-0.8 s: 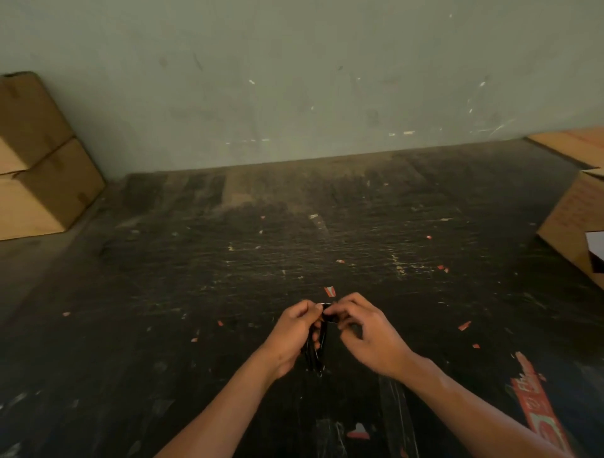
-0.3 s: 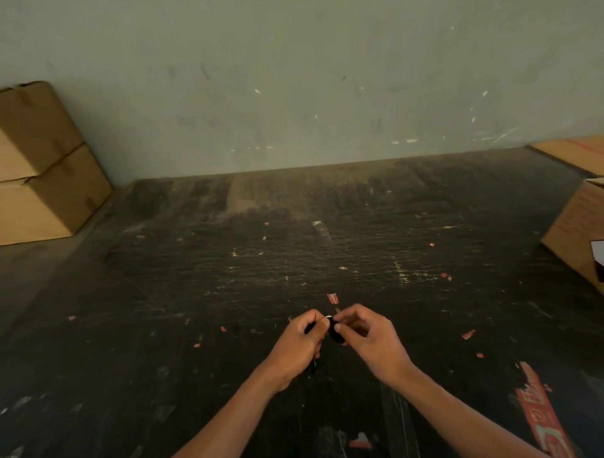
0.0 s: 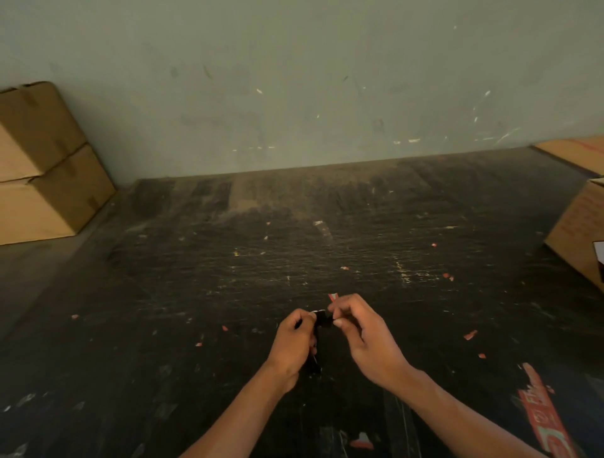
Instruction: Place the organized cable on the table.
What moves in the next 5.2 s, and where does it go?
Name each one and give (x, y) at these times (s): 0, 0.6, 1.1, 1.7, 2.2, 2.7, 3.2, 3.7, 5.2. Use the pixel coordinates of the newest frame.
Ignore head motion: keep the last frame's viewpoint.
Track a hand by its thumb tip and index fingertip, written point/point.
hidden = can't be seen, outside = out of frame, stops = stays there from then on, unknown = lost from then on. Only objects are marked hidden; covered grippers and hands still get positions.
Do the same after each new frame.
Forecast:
coiled black cable: (317, 341) (313, 332) (322, 335) (317, 341) (320, 349) (323, 354) (325, 357) (328, 362) (308, 321)
left hand: (313, 315)/(323, 325) (305, 307)/(311, 320) (313, 311)/(319, 304) (313, 319)/(318, 306) (307, 326)/(311, 317) (314, 331)/(320, 321) (321, 336)/(317, 325) (326, 342)/(323, 328) (285, 321)/(285, 312)
right hand: (338, 323)/(331, 318) (316, 328)/(310, 335) (319, 345)/(319, 351) (321, 336)/(314, 330) (331, 336)/(330, 328) (334, 337)/(325, 329) (329, 347)/(324, 326) (334, 332)/(327, 327) (338, 323)/(328, 312)

